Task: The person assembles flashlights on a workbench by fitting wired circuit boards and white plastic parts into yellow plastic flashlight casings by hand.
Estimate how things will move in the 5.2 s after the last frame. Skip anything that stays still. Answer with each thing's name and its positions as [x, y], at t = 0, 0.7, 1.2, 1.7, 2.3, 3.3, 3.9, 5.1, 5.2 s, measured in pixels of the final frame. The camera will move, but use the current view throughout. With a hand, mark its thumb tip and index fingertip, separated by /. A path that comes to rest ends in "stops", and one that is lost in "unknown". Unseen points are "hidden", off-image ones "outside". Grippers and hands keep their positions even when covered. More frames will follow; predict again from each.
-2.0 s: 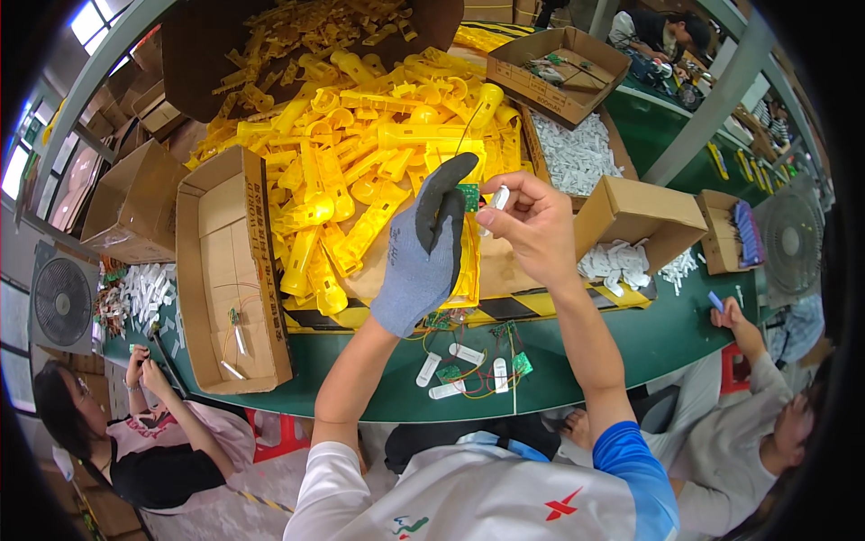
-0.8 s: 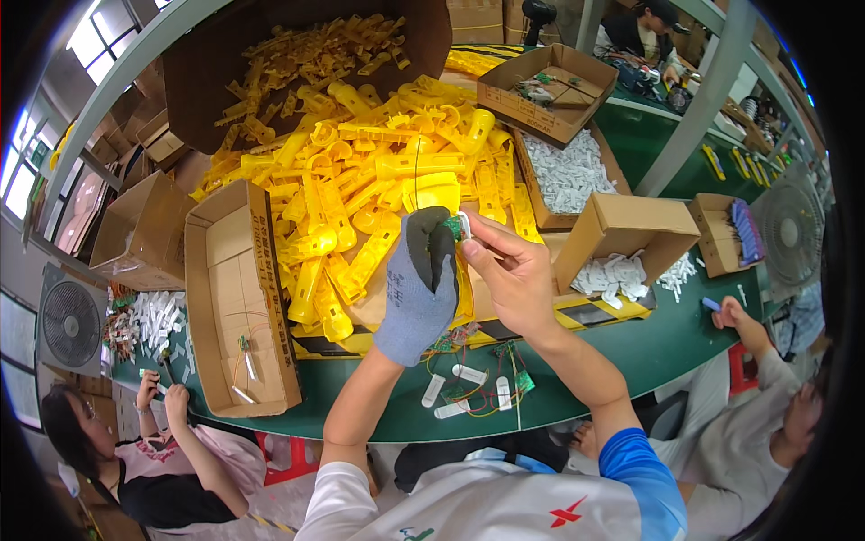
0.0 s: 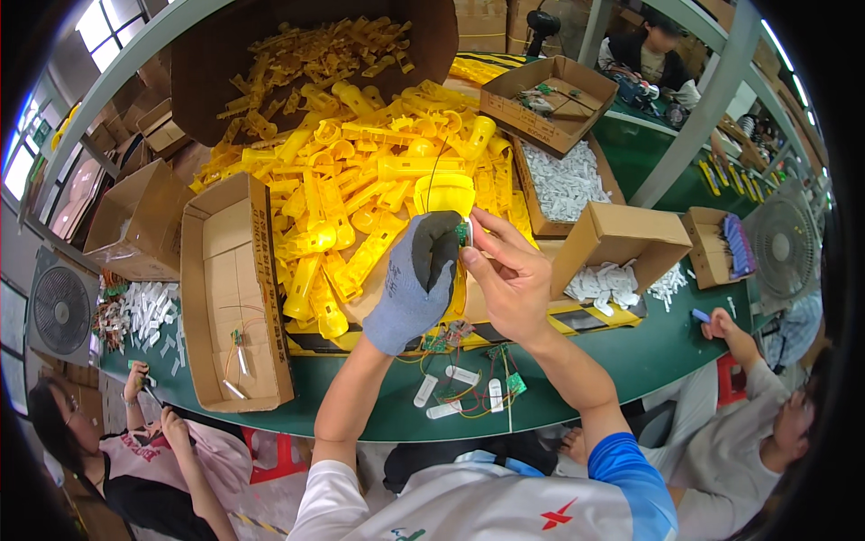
yellow flashlight casing: [453, 241] [448, 264] [469, 281] [472, 277] [519, 290] [700, 409] stops
green wired circuit board: [462, 233] [469, 228] [489, 236] [469, 232] [523, 257] [673, 342] [673, 342] hidden hidden
small white plastic part: [470, 233] [472, 241] [493, 255] [488, 252] [533, 278] hidden hidden hidden hidden
yellow flashlight casing: hidden hidden hidden hidden [434, 213] [434, 213] [439, 209] [473, 411] [468, 415]
green wired circuit board: hidden hidden hidden hidden hidden [461, 348] [512, 375] [512, 450] [511, 456]
left hand: [448, 253]/[450, 221] [455, 252]/[454, 228] [479, 273]/[477, 242] [471, 257]/[435, 193] [516, 307]/[509, 238] [448, 334]/[455, 323] [421, 229]/[413, 201] [432, 423]/[445, 401] [429, 425]/[439, 401]
right hand: [467, 252]/[465, 219] [474, 267]/[474, 228] [496, 288]/[492, 246] [463, 322]/[498, 258] [514, 333]/[532, 306] [487, 330]/[479, 326] [518, 346]/[517, 341] [525, 403]/[500, 376] [523, 417]/[490, 392]

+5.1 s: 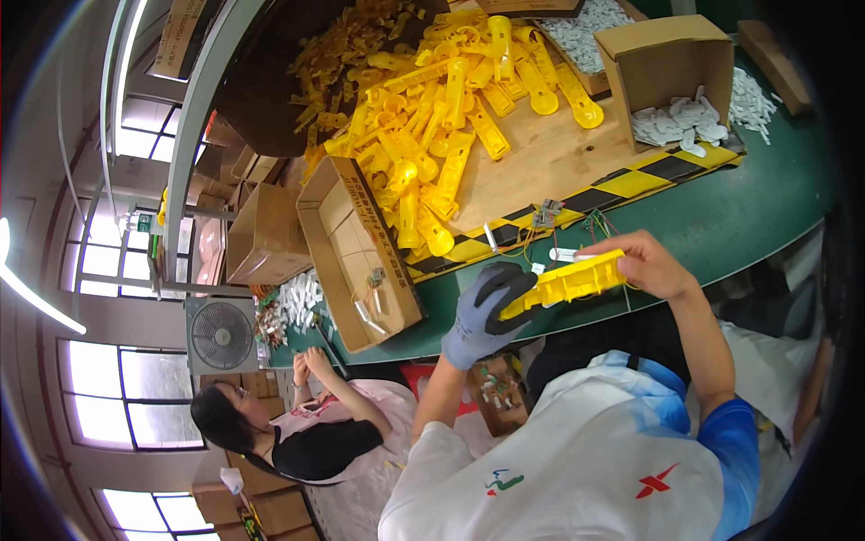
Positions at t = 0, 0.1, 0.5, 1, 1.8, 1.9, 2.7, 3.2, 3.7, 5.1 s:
yellow flashlight casing: [564, 284] [559, 290] [531, 277] [531, 267] [440, 253] [443, 247] [527, 272] [541, 276] [538, 278] [554, 283]
green wired circuit board: [613, 325] [614, 333] [595, 315] [594, 331] [600, 286] [596, 271] [561, 272] [570, 274] [557, 277] [553, 270]
left hand: [531, 308]/[529, 277] [528, 311]/[525, 278] [509, 292]/[482, 244] [490, 262]/[516, 223] [461, 247]/[476, 222] [467, 248]/[474, 227] [543, 283]/[534, 266] [561, 288]/[551, 271] [549, 286]/[543, 274] [569, 292]/[560, 275]
right hand: [614, 264]/[586, 242] [615, 282]/[580, 262] [594, 285]/[563, 271] [584, 308]/[549, 264] [600, 293]/[596, 283] [598, 287]/[593, 276] [561, 259]/[565, 271] [564, 248]/[577, 269] [573, 275]/[566, 264] [567, 268]/[567, 262]

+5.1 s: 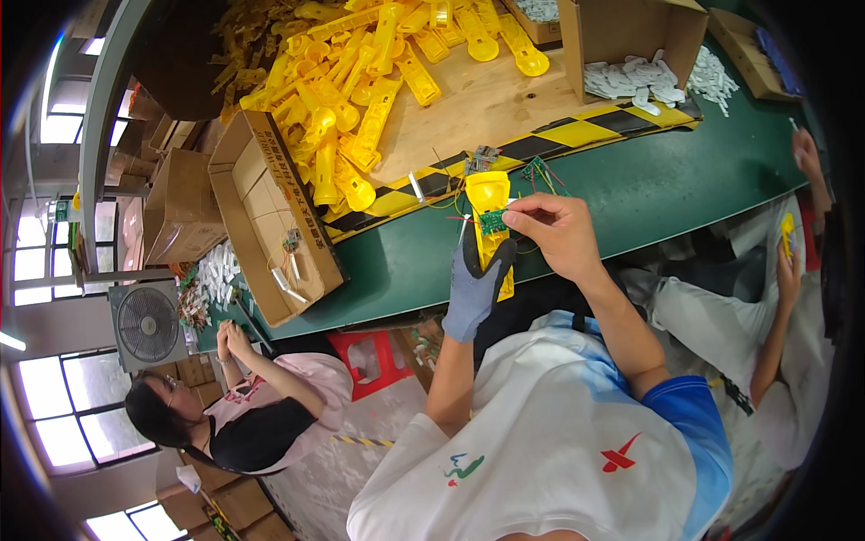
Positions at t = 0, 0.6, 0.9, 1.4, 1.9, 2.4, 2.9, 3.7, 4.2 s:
yellow flashlight casing: [493, 235] [492, 238] [486, 242] [491, 239] [498, 240] [505, 236] [503, 240] [518, 232] [547, 216]
green wired circuit board: [493, 220] [489, 218] [479, 223] [489, 219] [496, 217] [503, 213] [500, 218] [513, 213] [544, 199]
small white plastic part: hidden hidden hidden hidden hidden hidden hidden [649, 108] [564, 190]
left hand: [510, 245]/[499, 227] [482, 235]/[492, 225] [472, 242]/[479, 232] [475, 231]/[496, 227] [483, 228]/[503, 226] [490, 226]/[502, 227] [488, 232]/[500, 230] [517, 214]/[529, 213] [542, 216]/[539, 203]
right hand: [510, 217]/[508, 212] [502, 216]/[502, 206] [492, 221]/[486, 215] [505, 215]/[503, 223] [511, 214]/[506, 216] [519, 216]/[524, 224] [516, 218]/[521, 227] [654, 115]/[660, 109] [577, 188]/[574, 178]

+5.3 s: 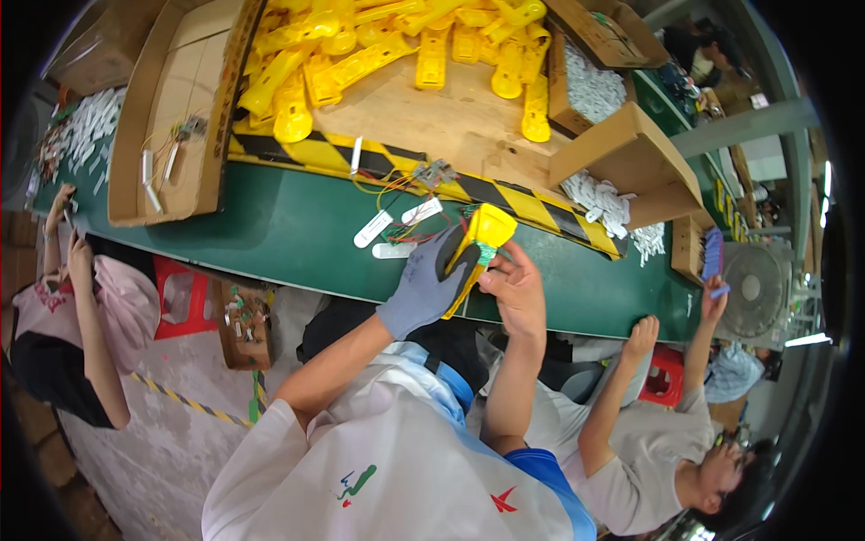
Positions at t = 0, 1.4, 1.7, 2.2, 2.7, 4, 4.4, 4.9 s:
yellow flashlight casing: [472, 260] [469, 262] [467, 259] [465, 266] [468, 268] [694, 386] stops
green wired circuit board: [482, 253] [479, 253] [478, 251] [480, 255] [483, 257] [641, 275] hidden hidden
left hand: [471, 260]/[463, 237] [474, 265]/[473, 240] [472, 258]/[471, 241] [467, 264]/[471, 246] [465, 265]/[471, 248] [349, 182]/[341, 158] [402, 192]/[415, 168] [319, 126]/[290, 94]
right hand: [484, 275]/[489, 246] [481, 279]/[495, 246] [479, 272]/[487, 241] [479, 272]/[486, 246] [480, 276]/[490, 249] [464, 220]/[476, 199] [443, 181]/[443, 167] [549, 198]/[549, 184]

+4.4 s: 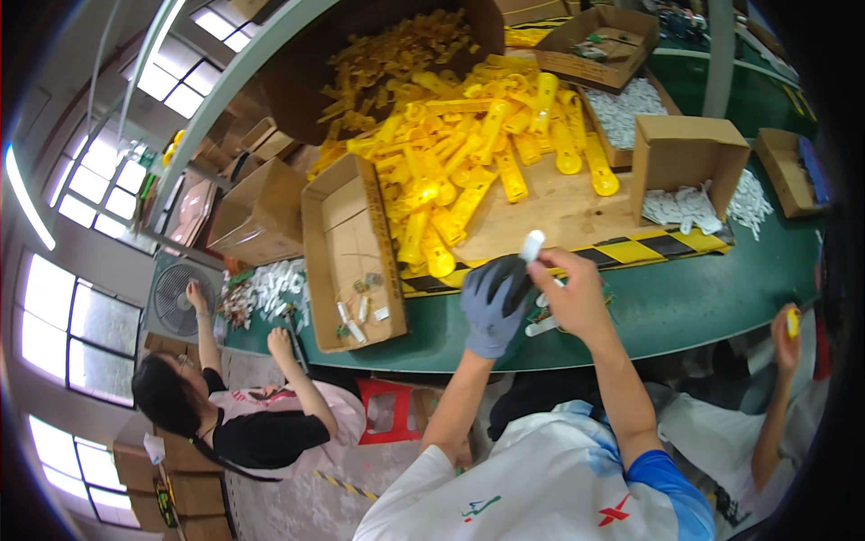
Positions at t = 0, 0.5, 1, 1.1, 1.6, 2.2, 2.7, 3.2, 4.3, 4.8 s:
yellow flashlight casing: [435, 250] [434, 247] [435, 258] [439, 266] [488, 298] [521, 320] [512, 306] [493, 297] [425, 323] [432, 289]
green wired circuit board: hidden hidden hidden hidden hidden hidden [556, 365] [548, 370] [496, 365] [493, 370]
left hand: [523, 283]/[521, 265] [461, 256]/[431, 240] [447, 280]/[433, 276] [452, 291]/[440, 285] [470, 337]/[463, 328] [469, 342]/[452, 341] [454, 300]/[454, 278] [466, 280]/[451, 247] [409, 298]/[403, 258] [409, 271]/[405, 236]
right hand: [538, 266]/[538, 256] [620, 240]/[618, 228] [589, 243]/[587, 239] [575, 255]/[573, 251] [555, 285]/[557, 281] [578, 321]/[554, 287] [559, 354]/[535, 301] [530, 345]/[515, 299] [527, 391]/[514, 331] [519, 387]/[492, 331]

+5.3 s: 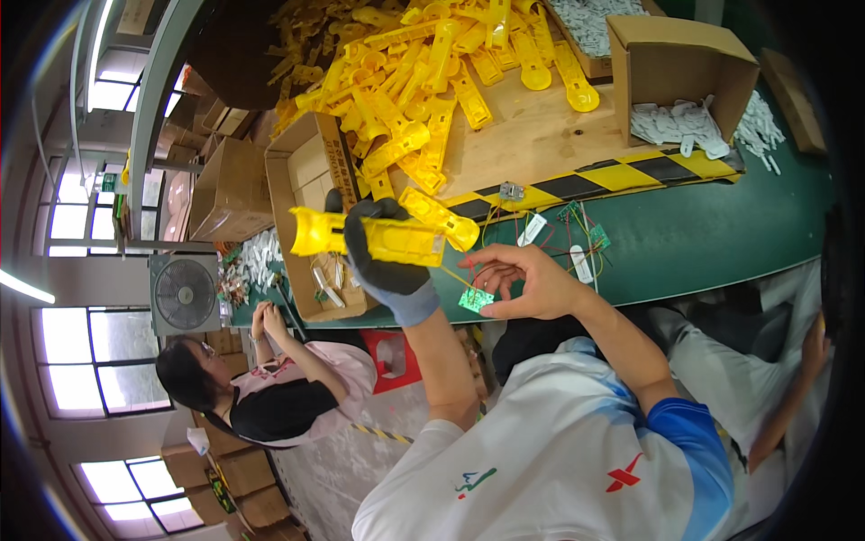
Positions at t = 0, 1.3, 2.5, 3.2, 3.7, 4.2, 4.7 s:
yellow flashlight casing: [368, 238] [440, 327] [498, 270] [507, 269] [514, 264] [505, 251] [506, 250]
green wired circuit board: [476, 299] [506, 289] [510, 250] [506, 251] [510, 243] [505, 232] [505, 230]
left hand: [352, 227]/[339, 198] [486, 304]/[474, 287] [476, 255]/[492, 244] [480, 252]/[501, 244] [503, 255]/[502, 233] [487, 244]/[484, 224] [486, 239]/[499, 223]
right hand: [488, 314]/[465, 267] [545, 214]/[520, 243] [523, 248]/[521, 240] [519, 246]/[520, 242] [522, 239]/[523, 232] [517, 230]/[522, 234] [518, 227]/[522, 231]

